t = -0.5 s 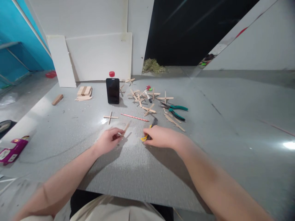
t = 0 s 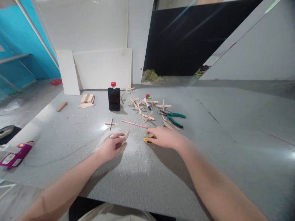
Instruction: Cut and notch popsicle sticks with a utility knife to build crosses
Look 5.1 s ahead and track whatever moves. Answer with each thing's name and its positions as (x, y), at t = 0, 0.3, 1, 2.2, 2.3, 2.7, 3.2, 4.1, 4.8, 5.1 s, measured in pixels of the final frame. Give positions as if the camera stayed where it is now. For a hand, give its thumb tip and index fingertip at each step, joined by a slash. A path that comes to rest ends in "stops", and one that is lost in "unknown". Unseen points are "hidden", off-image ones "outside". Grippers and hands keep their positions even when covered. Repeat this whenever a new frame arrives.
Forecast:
yellow utility knife: (148, 139) (159, 136) stops
plain popsicle stick: (126, 136) (125, 137) (127, 142) (126, 139) (126, 139) (130, 138) (128, 135) (126, 127) stops
slotted popsicle stick: (111, 124) (111, 124) (111, 124) (111, 124) (111, 124) (111, 124) (111, 124) (124, 131) (124, 136) (123, 132)
notched popsicle stick: (112, 124) (112, 124) (112, 124) (112, 124) (112, 124) (112, 124) (112, 124) (123, 134) (126, 139) (127, 136)
left hand: (126, 146)/(126, 141) (115, 139)/(115, 134) (111, 141)/(110, 136) (109, 144)/(109, 138) unknown
right hand: (148, 140)/(148, 135) (132, 140)/(131, 134) (128, 145)/(127, 139) (128, 145)/(127, 138) (127, 145)/(127, 139) (134, 138)/(134, 140) (132, 142)/(131, 144) (130, 140)/(128, 138) (130, 141)/(128, 144) (133, 139)/(130, 141)

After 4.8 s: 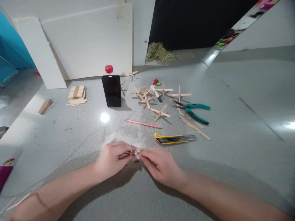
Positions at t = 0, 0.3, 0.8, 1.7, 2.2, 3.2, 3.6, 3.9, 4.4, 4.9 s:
slotted popsicle stick: (131, 152) (130, 146) (108, 129) stops
notched popsicle stick: (134, 152) (134, 148) (137, 144) (141, 141) (141, 140) (136, 151) (136, 150) (137, 154) stops
left hand: (135, 156)/(136, 152) (131, 149)/(133, 149) (114, 129)/(116, 130) (132, 165)/(127, 149) (130, 153)/(130, 145) (134, 155)/(132, 148) (133, 153)/(130, 151) (134, 157)/(130, 155) (135, 157)/(131, 154) (136, 158)/(131, 155)
right hand: (141, 157)/(137, 161) (144, 153)/(139, 155) (149, 149)/(147, 154) (153, 147)/(147, 148) (152, 145)/(146, 143) (143, 150)/(139, 152) (145, 151)/(139, 151) (141, 157)/(138, 154) (142, 157)/(139, 156) (144, 158)/(142, 159)

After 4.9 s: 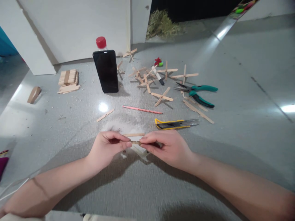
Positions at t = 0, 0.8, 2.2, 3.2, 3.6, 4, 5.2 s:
pink pencil: (143, 110) (143, 110) (143, 110) (143, 110) (143, 110) (143, 110) (162, 121)
notched popsicle stick: (136, 142) (136, 143) (115, 130) (113, 132) stops
plain popsicle stick: (136, 143) (136, 143) (146, 134) (137, 140) (138, 142) (138, 142) (134, 140)
left hand: (133, 145)/(128, 142) (132, 145)/(128, 143) (113, 124)/(113, 124) (132, 150)/(132, 141) (129, 146)/(130, 145) (129, 148)/(133, 141) (130, 148)/(134, 137)
right hand: (142, 144)/(140, 146) (142, 145)/(141, 146) (145, 134)/(144, 134) (140, 144)/(134, 143) (157, 126)/(157, 122) (166, 118)/(162, 117) (146, 124)/(141, 127)

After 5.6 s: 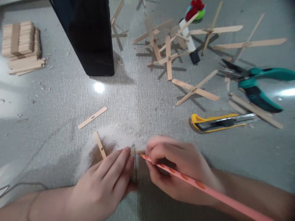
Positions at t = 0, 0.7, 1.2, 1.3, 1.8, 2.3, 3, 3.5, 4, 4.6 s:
pink pencil: (203, 187) (200, 186) (202, 187) (202, 186) (179, 176) (170, 170) stops
right hand: (151, 160)/(156, 168) (150, 159)/(159, 169) (151, 160)/(158, 170) (151, 160)/(159, 171) (150, 157)/(157, 171) (146, 153)/(156, 168) (147, 152)/(157, 167) stops

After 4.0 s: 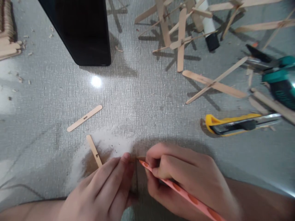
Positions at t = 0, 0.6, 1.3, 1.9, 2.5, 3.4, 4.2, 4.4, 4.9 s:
pink pencil: (183, 193) (185, 194) (192, 198) (217, 209) (254, 217) outside outside (169, 218) (169, 213)
plain popsicle stick: (140, 159) (139, 159) (139, 159) (139, 159) (132, 165) (135, 169) hidden hidden hidden
plain popsicle stick: (136, 173) (136, 172) (136, 173) (134, 177) (130, 162) (134, 168) (132, 164) (132, 164) (133, 162)
left hand: (132, 194)/(132, 169) (132, 195)/(131, 169) (134, 196)/(132, 170) (134, 196)/(130, 173) (126, 192)/(126, 173) (123, 200)/(133, 179) (122, 204)/(131, 181) (122, 206)/(130, 181) (122, 201)/(132, 178)
right hand: (151, 162)/(164, 186) (150, 160)/(163, 184) (152, 163)/(165, 186) (155, 167)/(165, 187) (151, 169)/(163, 181) (159, 186)/(142, 192) (142, 174)/(141, 176) (142, 173)/(142, 177) (146, 170)/(152, 182)

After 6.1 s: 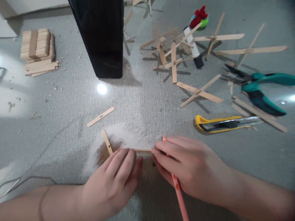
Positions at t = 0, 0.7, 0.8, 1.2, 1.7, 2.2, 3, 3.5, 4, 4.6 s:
pink pencil: (177, 184) (178, 183) (178, 184) (178, 184) (179, 183) (180, 184) (184, 185) (224, 169) (221, 165) (220, 170)
left hand: (131, 172)/(141, 160) (134, 173)/(140, 161) (133, 174)/(140, 160) (134, 174)/(140, 159) (132, 173)/(140, 160) (135, 173)/(139, 161) (135, 173)/(141, 159) (134, 176)/(141, 160) (145, 188)/(142, 161) (144, 186)/(140, 160)
right hand: (159, 156)/(163, 166) (159, 155)/(164, 167) (159, 154)/(163, 166) (160, 155)/(165, 167) (159, 155)/(161, 165) (162, 154)/(167, 168) (163, 156)/(163, 165) (176, 144)/(161, 158) (175, 143)/(160, 159) (160, 151)/(159, 159)

